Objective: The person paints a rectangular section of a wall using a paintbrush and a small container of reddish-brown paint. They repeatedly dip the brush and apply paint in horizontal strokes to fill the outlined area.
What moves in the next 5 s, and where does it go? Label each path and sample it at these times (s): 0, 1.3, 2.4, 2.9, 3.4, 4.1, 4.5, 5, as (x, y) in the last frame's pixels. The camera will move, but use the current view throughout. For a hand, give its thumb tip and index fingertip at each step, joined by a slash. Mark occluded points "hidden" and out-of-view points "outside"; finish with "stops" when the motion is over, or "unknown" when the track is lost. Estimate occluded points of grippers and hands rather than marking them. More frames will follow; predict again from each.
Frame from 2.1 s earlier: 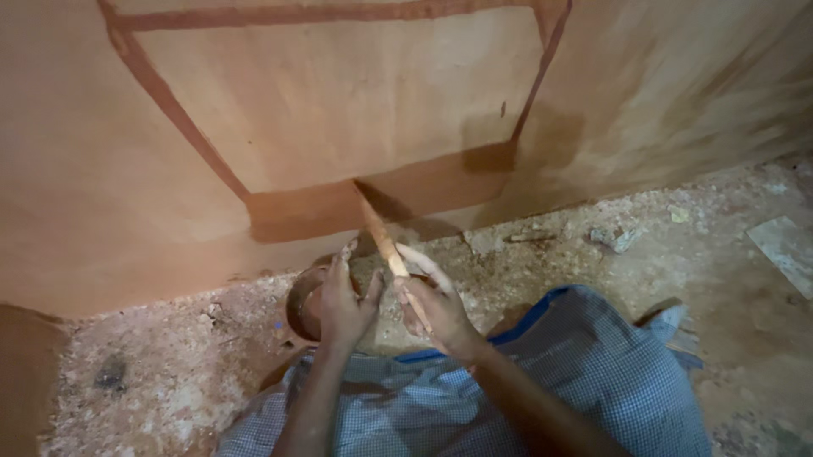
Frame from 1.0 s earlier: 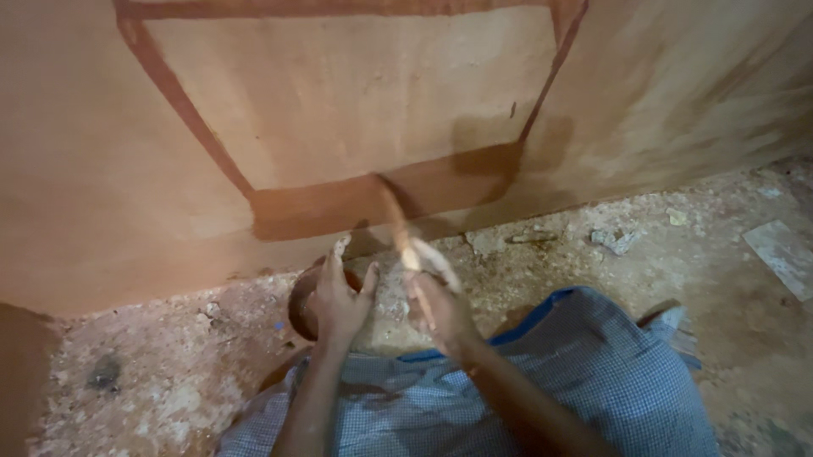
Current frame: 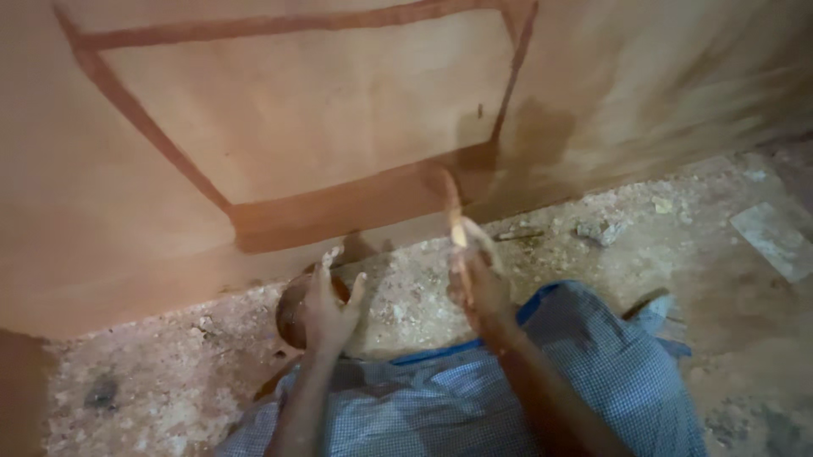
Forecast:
wooden-handled paintbrush: (459, 236) (455, 244) (410, 253) (380, 258) (385, 260) (387, 258) (387, 255) (417, 251)
right hand: (469, 251)/(466, 228) (451, 263)/(467, 240) (409, 279)/(421, 248) (388, 286)/(390, 254) (391, 289)/(402, 256) (399, 281)/(397, 256) (397, 279)/(396, 257) (415, 273)/(423, 244)

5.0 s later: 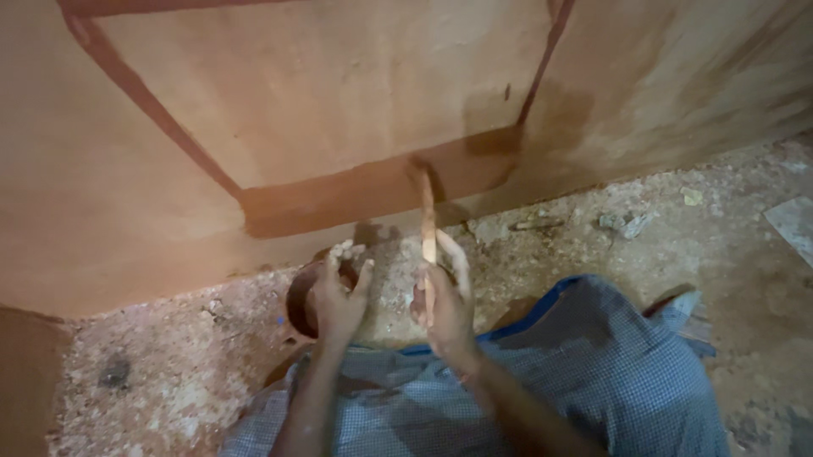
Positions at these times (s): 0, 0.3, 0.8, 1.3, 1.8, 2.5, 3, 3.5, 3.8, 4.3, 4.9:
wooden-handled paintbrush: (429, 242) (411, 244) (428, 244) (379, 249) (353, 257) (372, 255) (352, 258) (372, 258) (333, 266) (365, 260) (361, 260)
left hand: (370, 264)/(350, 246) (373, 269)/(348, 250) (371, 270)/(346, 250) (347, 254)/(330, 240) (321, 245)/(313, 238) (313, 245)/(304, 237) (288, 245)/(289, 241) (283, 248)/(284, 242) (277, 248)/(283, 244) stops
right hand: (428, 265)/(436, 236) (419, 267)/(423, 238) (425, 267)/(436, 233) (385, 272)/(386, 240) (368, 286)/(361, 254) (373, 271)/(377, 240) (361, 288)/(362, 252) (373, 276)/(378, 245) (342, 294)/(344, 257) (367, 279)/(372, 251) (362, 280)/(367, 247)

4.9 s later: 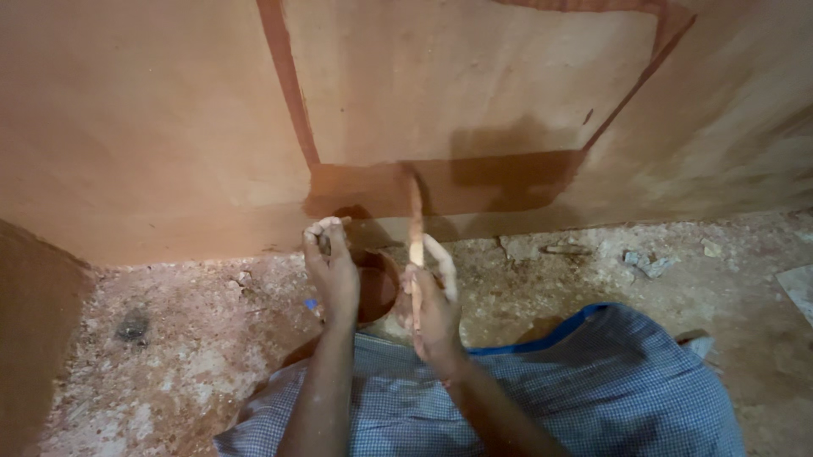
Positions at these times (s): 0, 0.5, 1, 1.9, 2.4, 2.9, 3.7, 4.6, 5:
wooden-handled paintbrush: (417, 248) (383, 248) (416, 249) (396, 245) (353, 245) (381, 250) (382, 269) (438, 261) (486, 257)
left hand: (333, 224)/(337, 223) (332, 224)/(335, 223) (322, 222)/(329, 230) (298, 223)/(308, 227) (289, 225)/(301, 224) (278, 225)/(292, 224) (271, 226)/(287, 230) (406, 279)/(401, 274) (375, 293)/(375, 291)
right hand: (417, 267)/(423, 237) (387, 268)/(392, 234) (413, 271)/(420, 239) (398, 268)/(404, 237) (360, 268)/(361, 236) (386, 274)/(390, 243) (388, 295)/(388, 265) (439, 284)/(439, 278) (473, 270)/(483, 257)

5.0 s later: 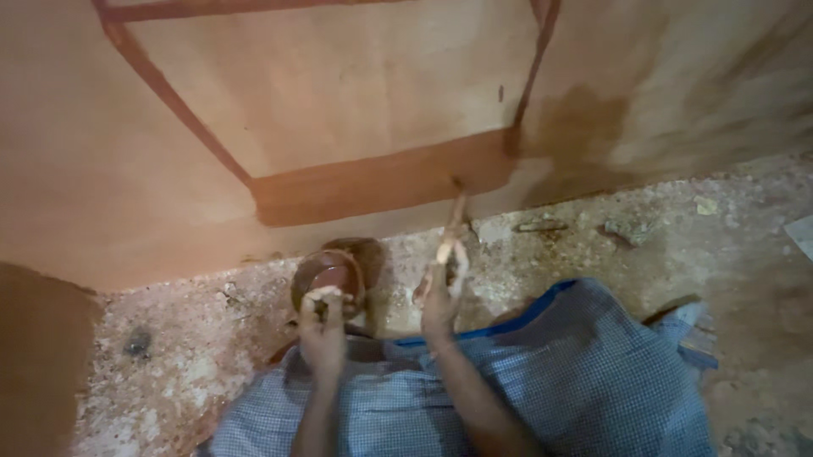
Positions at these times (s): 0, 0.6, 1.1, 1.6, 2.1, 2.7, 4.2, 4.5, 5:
wooden-handled paintbrush: (446, 246) (330, 281) (397, 261) (319, 252) (488, 234) (466, 246) (423, 245) (444, 236) (491, 230)
left hand: (334, 297)/(335, 294) (320, 304)/(350, 298) (274, 319)/(295, 301) (237, 330)/(251, 316) (268, 319)/(286, 304) (327, 308)/(343, 306) (343, 311)/(362, 315) stops
right hand: (432, 261)/(446, 246) (349, 300)/(342, 273) (387, 275)/(403, 253) (321, 273)/(326, 247) (478, 247)/(497, 228) (448, 264)/(461, 251) (413, 263)/(417, 251) (433, 251)/(434, 239) (475, 240)/(471, 233)

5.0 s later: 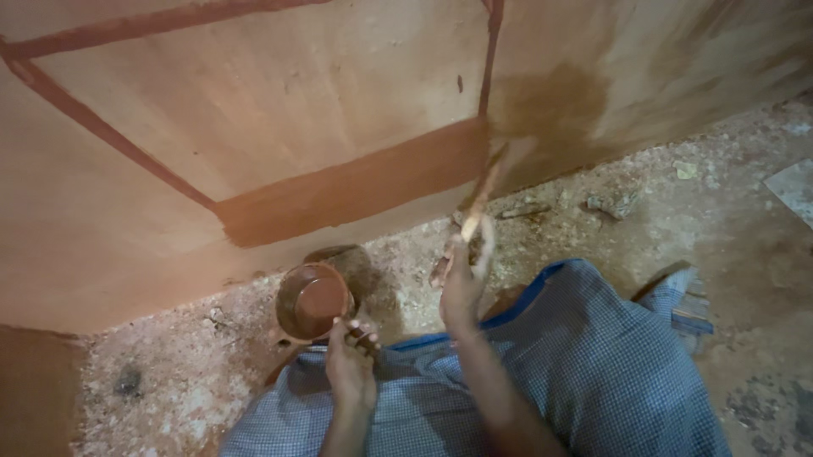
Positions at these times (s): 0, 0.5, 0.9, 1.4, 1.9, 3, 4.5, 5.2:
wooden-handled paintbrush: (471, 223) (453, 236) (351, 280) (382, 249) (462, 215) (386, 252) (435, 249) (280, 302)
left hand: (338, 323)/(354, 328) (337, 323)/(353, 326) (336, 322)/(353, 324) (341, 321)/(358, 324) (343, 320)/(358, 324) (269, 288)/(275, 286) (275, 289)/(287, 289) (197, 328)/(210, 325)
right hand: (456, 236)/(453, 228) (441, 249)/(436, 242) (375, 294)/(371, 270) (394, 270)/(392, 248) (451, 234)/(465, 207) (390, 273)/(396, 244) (415, 270)/(439, 246) (294, 325)/(292, 294)

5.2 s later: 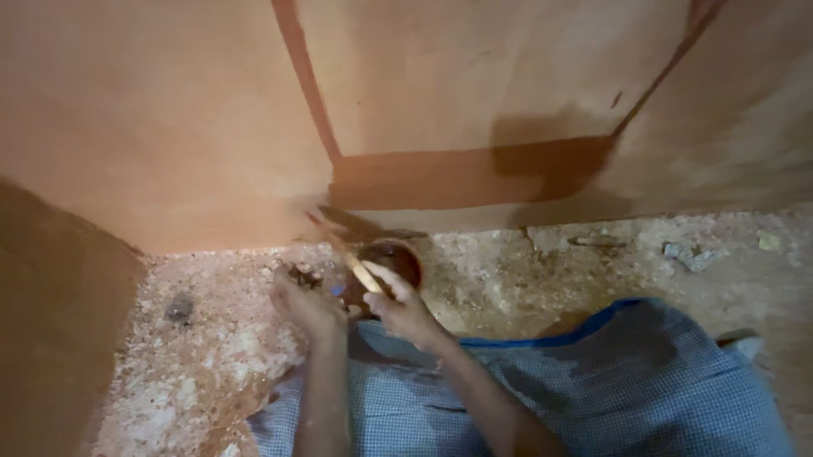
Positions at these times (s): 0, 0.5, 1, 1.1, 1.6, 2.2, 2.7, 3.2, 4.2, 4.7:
wooden-handled paintbrush: (360, 269) (409, 272) (404, 261) (428, 260) (481, 273) (515, 256) (465, 246) (441, 245) (463, 252) (552, 227)
left hand: (280, 272)/(289, 274) (300, 265)/(312, 269) (308, 262)/(319, 263) (309, 262)/(319, 264) (308, 261)/(317, 264) (319, 262)/(330, 268) (349, 260)/(354, 266) (370, 261)/(370, 269) (386, 261)/(384, 265) (399, 257)/(393, 258)
right hand: (370, 293)/(370, 265) (405, 293)/(413, 271) (407, 286)/(413, 257) (422, 285)/(432, 259) (462, 289)/(484, 271) (492, 277)/(513, 258) (461, 273)/(476, 244) (446, 282)/(448, 252) (466, 280)/(466, 269) (544, 263)/(549, 246)

